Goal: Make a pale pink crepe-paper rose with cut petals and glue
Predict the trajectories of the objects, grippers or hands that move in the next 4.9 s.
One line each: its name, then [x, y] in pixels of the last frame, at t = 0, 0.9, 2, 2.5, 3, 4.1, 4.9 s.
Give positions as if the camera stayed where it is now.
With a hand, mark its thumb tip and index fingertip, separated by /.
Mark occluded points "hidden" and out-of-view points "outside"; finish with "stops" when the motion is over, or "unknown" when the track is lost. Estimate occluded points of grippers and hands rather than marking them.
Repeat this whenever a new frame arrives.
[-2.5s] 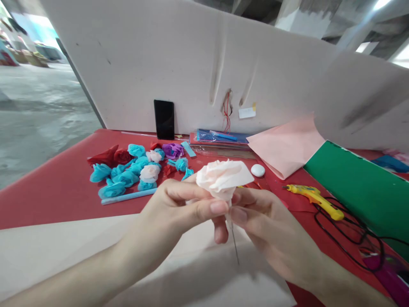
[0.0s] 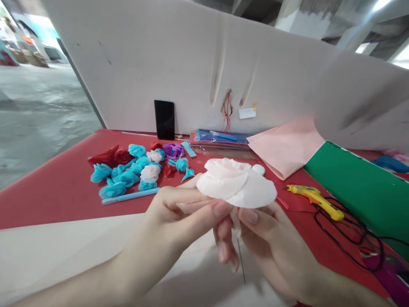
pale pink crepe-paper rose on wire stem: [233, 183] [233, 187] [221, 182] [222, 176] [224, 174] [227, 171] [243, 183]
left hand: [226, 207]/[233, 248] [224, 207]/[236, 233] [222, 199]/[231, 231] [219, 190]/[219, 232] [218, 189]/[220, 203] [223, 188]/[228, 207] [225, 197]/[232, 195]
right hand: [237, 205]/[217, 236] [231, 207]/[238, 233] [213, 213]/[218, 216] [220, 205]/[207, 216] [218, 201]/[213, 209] [232, 190]/[228, 187] [230, 199]/[237, 191]

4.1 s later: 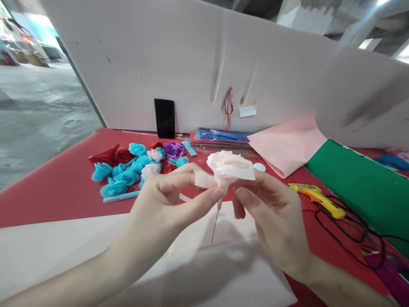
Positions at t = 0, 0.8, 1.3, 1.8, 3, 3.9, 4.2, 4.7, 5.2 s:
pale pink crepe-paper rose on wire stem: [228, 169] [243, 181] [245, 177] [245, 177] [246, 185] [248, 180] stops
left hand: [224, 186]/[228, 205] [225, 195]/[233, 193] [226, 191]/[224, 198] [224, 192]/[225, 197] [216, 198]/[236, 210] [229, 194]/[231, 191] [227, 194]/[234, 192] [227, 190]/[230, 193] [225, 195]/[231, 193]
right hand: [232, 188]/[228, 185] [230, 197]/[237, 189] [232, 191]/[235, 191] [230, 191]/[236, 194] [232, 199]/[234, 188] [233, 195]/[238, 202] [230, 193]/[237, 200] [231, 193]/[235, 196] [233, 192]/[237, 202]

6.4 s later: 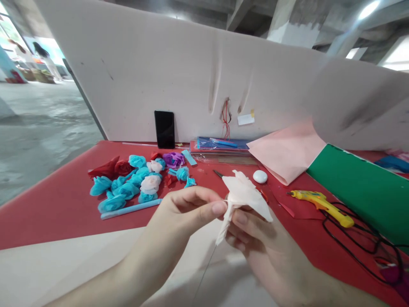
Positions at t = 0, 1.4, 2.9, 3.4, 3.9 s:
pale pink crepe-paper rose on wire stem: [243, 193] [230, 185] [238, 191] [237, 186] [231, 182]
left hand: [226, 205]/[222, 213] [224, 192]/[216, 212] [229, 194]/[220, 216] [227, 198]/[231, 207] [224, 192]/[224, 212]
right hand: [234, 212]/[235, 218] [222, 193]/[221, 197] [225, 203]/[229, 198] [227, 192]/[233, 203] [224, 193]/[227, 194]

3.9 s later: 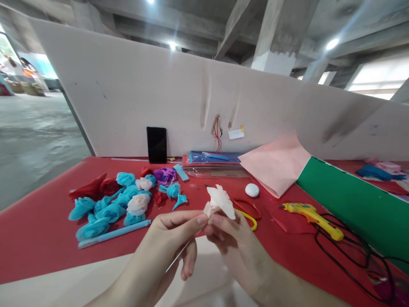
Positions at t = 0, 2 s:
pale pink crepe-paper rose on wire stem: [219, 202] [225, 222]
left hand: [212, 213]/[212, 236] [219, 229]/[217, 236]
right hand: [211, 215]/[215, 215] [310, 209]/[310, 207]

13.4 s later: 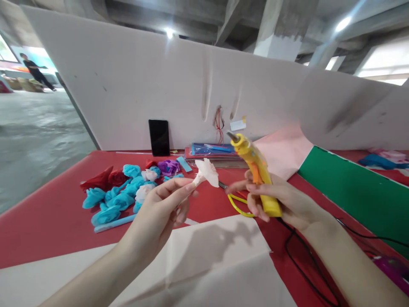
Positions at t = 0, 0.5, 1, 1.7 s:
pale pink crepe-paper rose on wire stem: [206, 172] [207, 175] [201, 172] [215, 181]
yellow hot glue gun: [254, 162] [309, 137] [279, 191] [277, 200]
left hand: [196, 182]/[191, 195] [198, 184]/[194, 194] [187, 182]/[186, 184] [194, 197]/[200, 198]
right hand: [246, 186]/[249, 187] [288, 157]/[300, 158] [278, 200]/[281, 202] [217, 226]/[215, 203]

